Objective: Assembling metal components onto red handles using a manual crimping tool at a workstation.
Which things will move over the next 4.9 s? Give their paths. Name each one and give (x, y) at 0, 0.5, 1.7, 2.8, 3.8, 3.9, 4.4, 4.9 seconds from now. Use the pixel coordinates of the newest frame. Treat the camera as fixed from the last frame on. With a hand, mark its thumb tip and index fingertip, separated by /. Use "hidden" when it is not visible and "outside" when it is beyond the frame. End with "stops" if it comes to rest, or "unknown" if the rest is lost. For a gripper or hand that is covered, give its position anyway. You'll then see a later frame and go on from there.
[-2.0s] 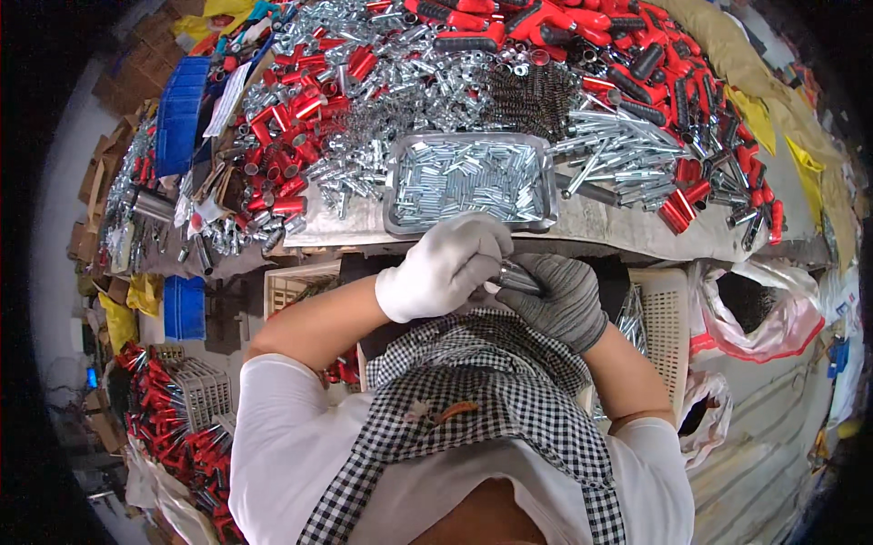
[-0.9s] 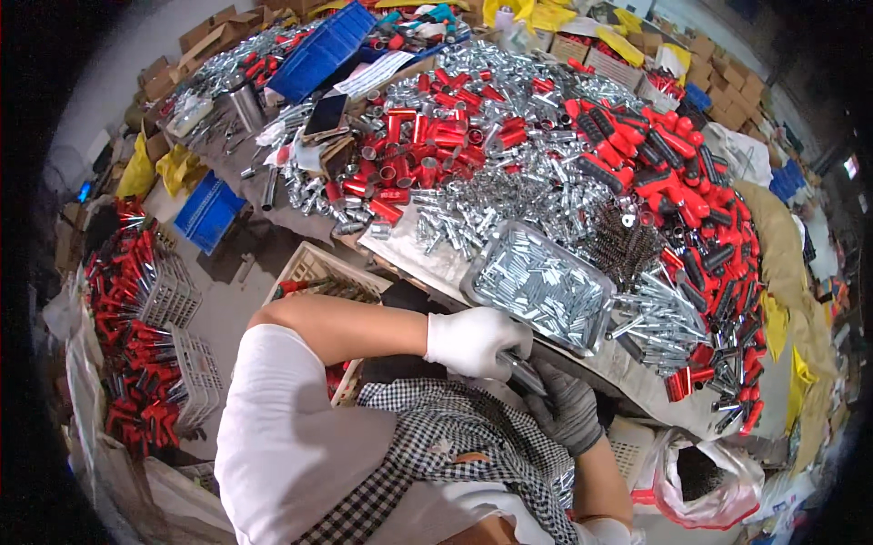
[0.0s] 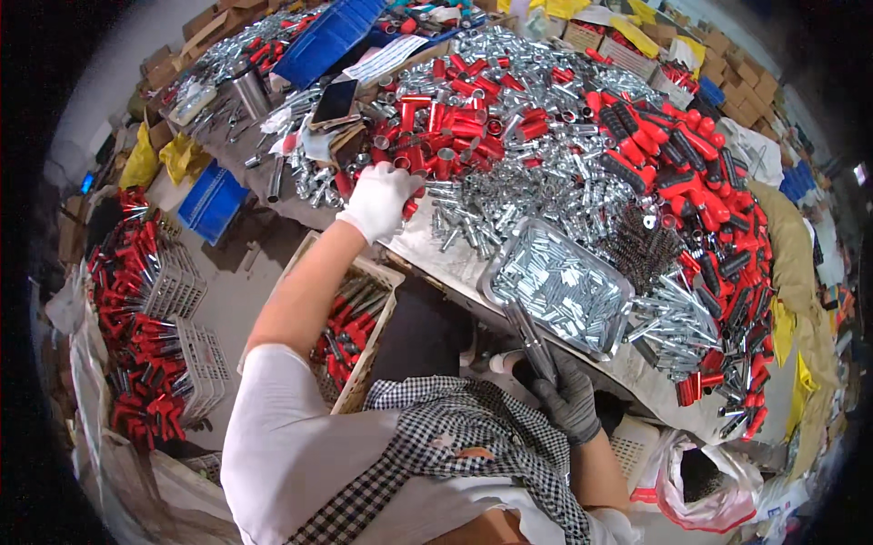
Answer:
steel tube barrel: (532, 343) (531, 342) (495, 402) hidden hidden hidden hidden (502, 294)
red metal sleeve: (409, 204) (450, 197) (520, 345) (526, 347) (521, 322) (525, 320) (545, 362) (560, 348)
red and black pistol-grip handle: hidden hidden hidden hidden (699, 353) (688, 369) (603, 397) (597, 398)
left hand: (405, 196)/(411, 181) (448, 207)/(455, 186) (510, 361)/(528, 359) (527, 364)/(531, 346) (525, 330)/(530, 309) (524, 329)/(529, 309) (521, 377)/(526, 356) (538, 331)/(537, 323)
right hand: (537, 383)/(546, 345) (536, 385)/(525, 362) (603, 335)/(607, 321) (553, 362)/(562, 313) (719, 349)/(722, 302) (694, 367)/(696, 317) (597, 405)/(599, 376) (587, 387)/(574, 365)

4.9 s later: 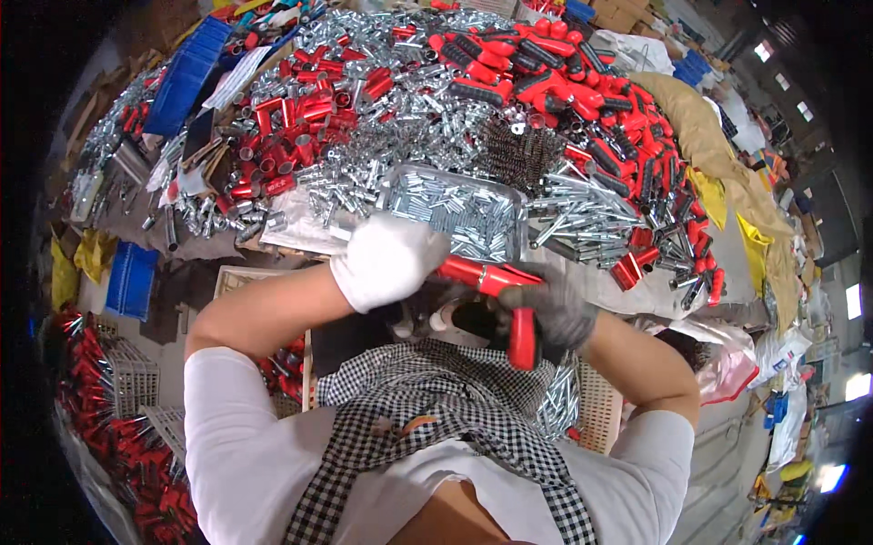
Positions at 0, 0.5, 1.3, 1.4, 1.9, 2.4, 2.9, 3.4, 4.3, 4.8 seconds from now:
steel tube barrel: (382, 241) (381, 300) (371, 329) (374, 283) (354, 248) (334, 212) (286, 266) (308, 291) (317, 291) (401, 292)
red metal sleeve: (460, 271) (437, 305) (438, 324) (439, 309) (424, 294) (360, 274) (287, 325) hidden hidden hidden
red and black pistol-grip handle: (518, 307) (513, 293) (495, 317) (488, 342) (468, 313) (384, 330) (304, 350) (299, 360) (303, 362) (350, 353)
small steel nozzle tip: hidden hidden hidden hidden hidden hidden hidden (306, 252) (338, 255) (443, 265)
chrome end cap: (277, 221) (277, 221) (277, 221) (277, 221) (277, 221) (277, 221) (277, 221) (277, 221) (324, 184) (475, 236)
left hand: (430, 263)/(426, 256) (403, 335)/(417, 315) (417, 348)/(406, 333) (417, 306)/(403, 289) (394, 298)/(395, 280) (312, 224)/(319, 200) (285, 261)/(312, 261) (318, 300)/(325, 302) (331, 301)/(331, 296) (412, 307)/(414, 294)
right hand: (500, 298)/(482, 283) (492, 320)/(471, 300) (475, 336)/(458, 304) (469, 344)/(457, 313) (460, 315)/(455, 288) (375, 352)/(364, 290) (334, 225)/(330, 218) (302, 253)/(302, 250) (318, 198)/(319, 186) (478, 255)/(459, 231)

